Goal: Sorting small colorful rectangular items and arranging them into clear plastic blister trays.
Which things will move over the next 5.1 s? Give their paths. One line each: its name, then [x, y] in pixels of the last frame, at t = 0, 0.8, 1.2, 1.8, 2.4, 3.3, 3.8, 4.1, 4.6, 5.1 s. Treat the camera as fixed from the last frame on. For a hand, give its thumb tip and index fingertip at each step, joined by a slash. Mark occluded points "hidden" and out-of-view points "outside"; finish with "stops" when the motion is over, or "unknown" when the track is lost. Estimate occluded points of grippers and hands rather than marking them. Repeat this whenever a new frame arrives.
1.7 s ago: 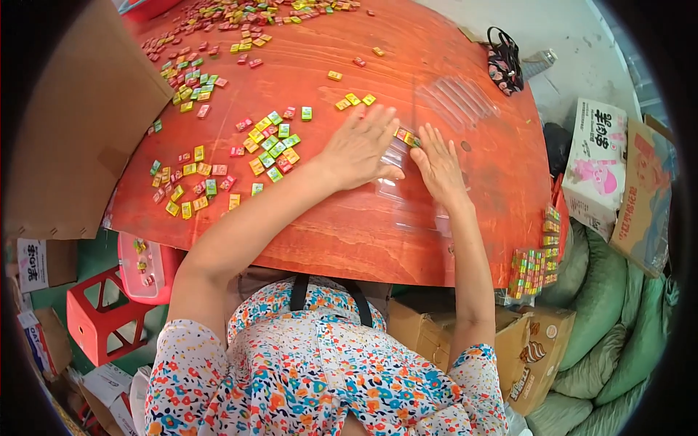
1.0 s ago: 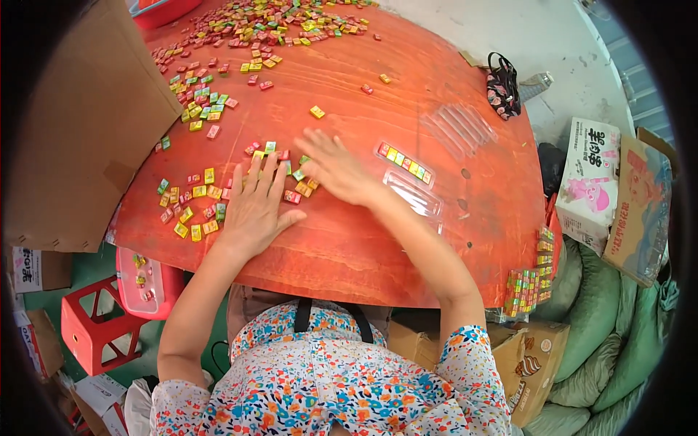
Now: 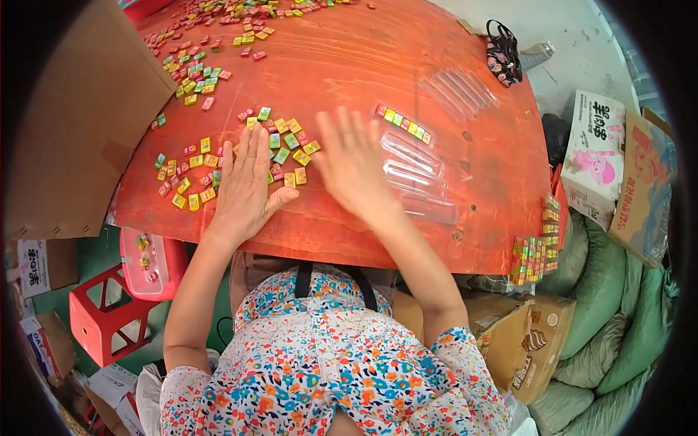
left hand: [297, 196]/[260, 130] [281, 228]/[249, 174] [254, 210]/[246, 182] [301, 213]/[300, 202] [300, 227]/[296, 203] [302, 169]/[296, 159] [275, 231]/[269, 213] [270, 204]/[263, 187] [275, 187]/[267, 171] [269, 232]/[259, 214]
right hand: [315, 156]/[318, 117] [303, 193]/[292, 167] [325, 194]/[323, 170] [326, 204]/[324, 183] [340, 202]/[331, 178] [333, 190]/[338, 171] [322, 211]/[327, 183] [311, 158]/[313, 141] [292, 162]/[283, 151] [335, 197]/[337, 184]

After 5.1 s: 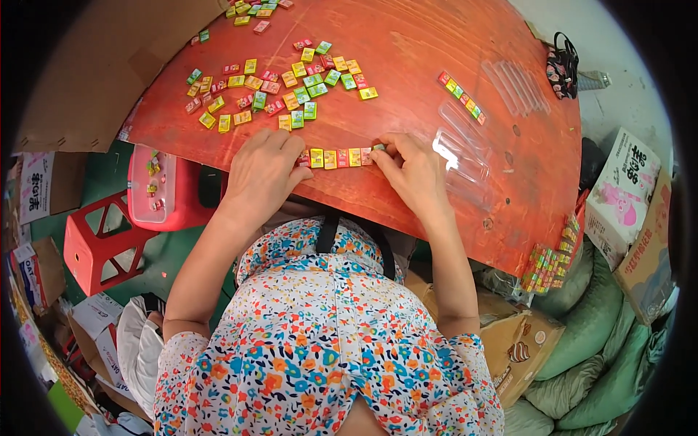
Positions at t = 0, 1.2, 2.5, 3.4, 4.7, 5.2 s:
row of colorful candies: [339, 158] [470, 132] stops
left hand: [301, 173]/[295, 150] [452, 124]/[455, 112] [315, 165]/[293, 107] [320, 193]/[321, 173] [350, 192]/[354, 177] [354, 179]/[356, 166]
right hand: [380, 152]/[384, 138] [470, 148]/[477, 135] [322, 98]/[319, 64] [385, 178]/[383, 163] [382, 179]/[382, 160] [380, 179]/[380, 158]

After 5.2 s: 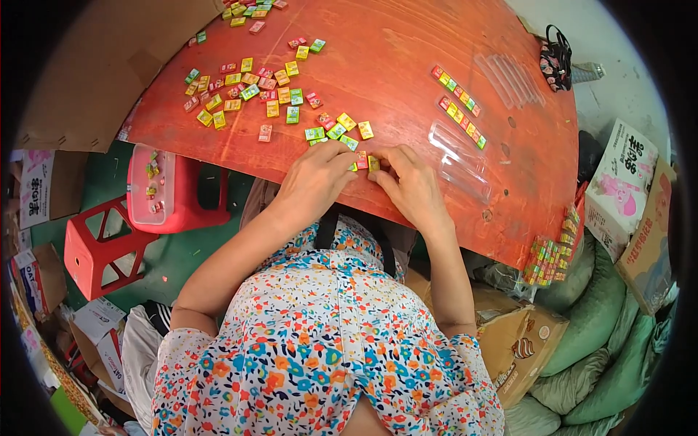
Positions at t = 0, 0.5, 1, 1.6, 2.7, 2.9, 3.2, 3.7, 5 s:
row of colorful candies: [362, 161] [361, 162] [361, 162] [359, 163] [359, 163] [359, 163] [359, 163] [372, 164] [460, 151]
left hand: [351, 174]/[352, 160] [349, 121]/[343, 113] [337, 175]/[341, 161] [304, 101]/[310, 90] [307, 151]/[319, 134] [308, 152]/[318, 136] [325, 172]/[326, 153] [359, 183]/[353, 147] [436, 151]/[436, 135]
right hand: [376, 173]/[376, 152] [374, 136]/[368, 119] [383, 168]/[381, 149] [334, 109]/[340, 100] [371, 139]/[373, 127] [352, 137]/[351, 123] [392, 131]/[393, 117] [412, 160]/[416, 151] [459, 165]/[465, 148]

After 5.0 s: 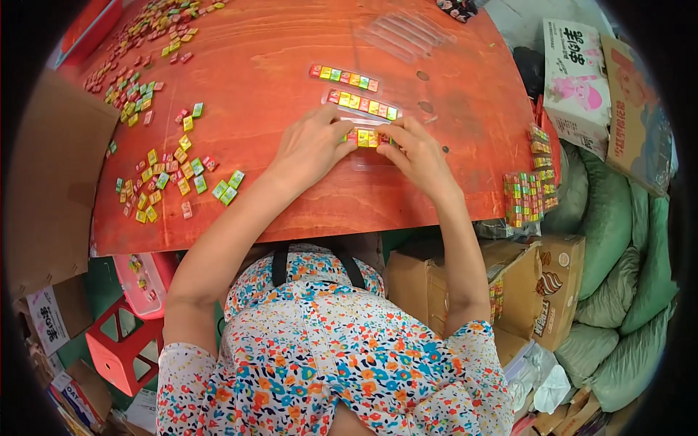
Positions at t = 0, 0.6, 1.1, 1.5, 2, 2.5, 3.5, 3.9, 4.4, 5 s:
left hand: [349, 147]/[343, 131] [347, 173]/[344, 127] [308, 192]/[284, 146] [215, 202]/[179, 173] [226, 202]/[211, 170] [216, 185]/[215, 181] [272, 215]/[268, 198] [261, 230]/[251, 205] [269, 222]/[263, 202] [273, 212]/[271, 194]
right hand: [379, 148]/[379, 128] [385, 154]/[387, 127] [362, 153]/[363, 126] [210, 191]/[192, 162] [281, 157]/[270, 141] [296, 167]/[287, 154] [303, 185]/[302, 170] [301, 188]/[293, 173] [294, 205]/[283, 186] [302, 203]/[297, 182]

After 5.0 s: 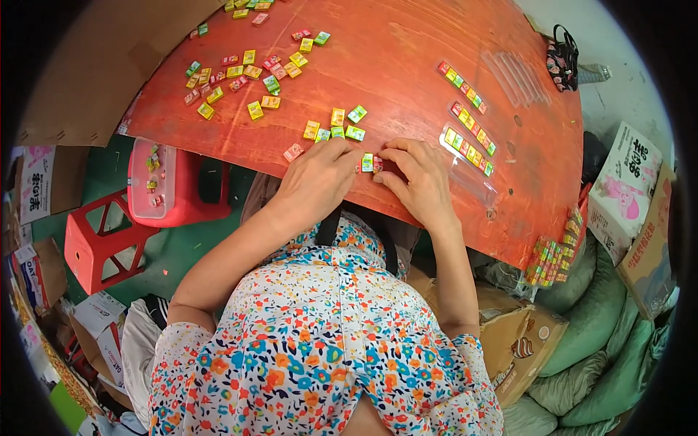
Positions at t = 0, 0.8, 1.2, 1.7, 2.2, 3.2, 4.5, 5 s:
red wrapped candy: [377, 163] [395, 140] [405, 128] stops
left hand: [351, 172]/[358, 154] [320, 148]/[324, 128] [333, 143]/[334, 129] [333, 144]/[333, 126] [325, 146]/[325, 122] [319, 181]/[328, 166] [295, 170]/[286, 152] [316, 184]/[310, 164]
right hand: [379, 176]/[384, 155] [362, 140]/[359, 120] [388, 159]/[388, 140] [383, 171]/[386, 150] [351, 171]/[356, 146] [387, 173]/[383, 156] [285, 72]/[285, 58] [348, 99]/[348, 92]

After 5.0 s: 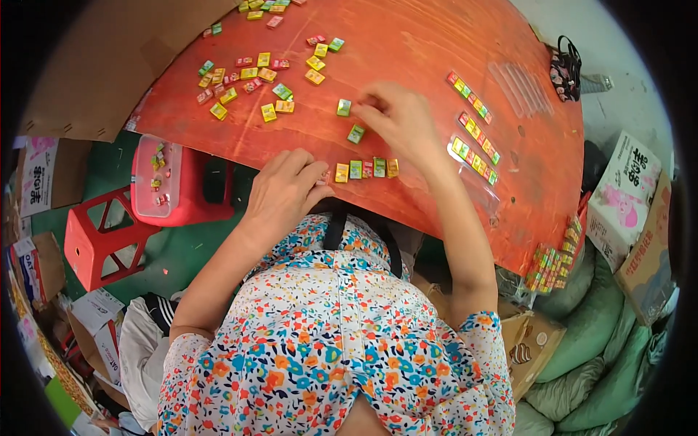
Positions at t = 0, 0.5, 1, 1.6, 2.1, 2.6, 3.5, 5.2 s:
row of colorful candies: [368, 170] [362, 174] [364, 171] [361, 171] [354, 172] [361, 175] [468, 187] [463, 192]
pink wrapped candy: [361, 102] [387, 79] [386, 76] stops
left hand: [326, 190]/[321, 171] [331, 189]/[323, 171] [334, 188]/[330, 156] [322, 192]/[321, 152] [318, 193]/[317, 155] [338, 186]/[337, 168] [440, 204]/[467, 170] [433, 174]/[443, 171]
right hand: [358, 107]/[358, 100] [379, 78]/[387, 67] [314, 72]/[306, 55] [373, 177]/[377, 155] [361, 182]/[367, 148] [372, 186]/[374, 162] [478, 208]/[492, 192] [488, 213]/[486, 209]

